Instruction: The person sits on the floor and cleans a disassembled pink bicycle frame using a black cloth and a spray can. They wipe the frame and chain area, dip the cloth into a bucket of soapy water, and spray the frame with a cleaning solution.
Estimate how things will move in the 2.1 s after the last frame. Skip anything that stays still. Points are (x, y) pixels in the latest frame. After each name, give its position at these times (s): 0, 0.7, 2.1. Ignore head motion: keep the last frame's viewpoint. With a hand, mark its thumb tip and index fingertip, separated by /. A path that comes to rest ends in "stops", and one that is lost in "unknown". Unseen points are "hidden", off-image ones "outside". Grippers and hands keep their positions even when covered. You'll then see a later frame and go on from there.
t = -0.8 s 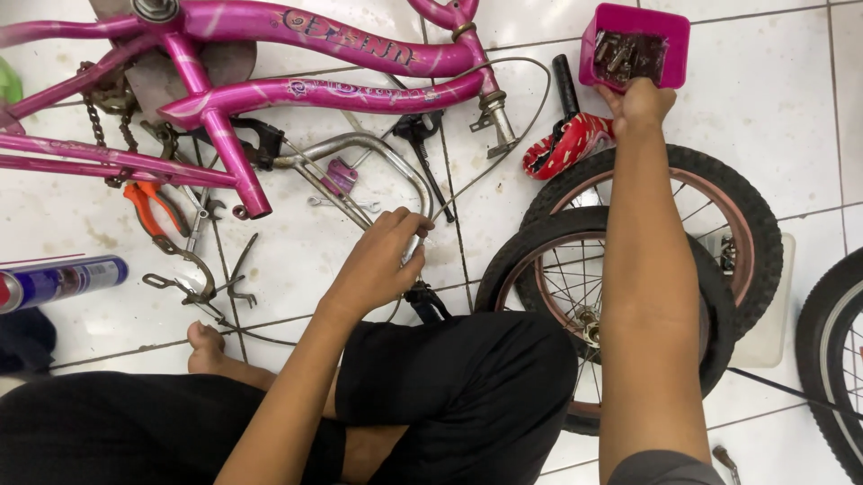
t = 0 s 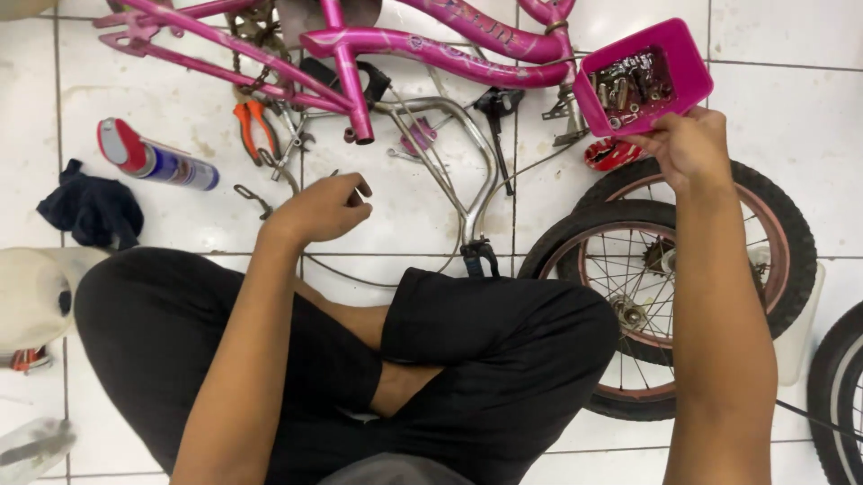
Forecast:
pink plastic tub of nuts and bolts: (642, 81) (419, 192) (363, 205)
small thin metal tool: (337, 178) (298, 193) (313, 185)
left hand: (365, 206)/(366, 199) (299, 201)/(310, 197) (333, 220)/(330, 230)
right hand: (656, 125)/(654, 107) (450, 223)/(453, 192) (385, 200)/(395, 182)

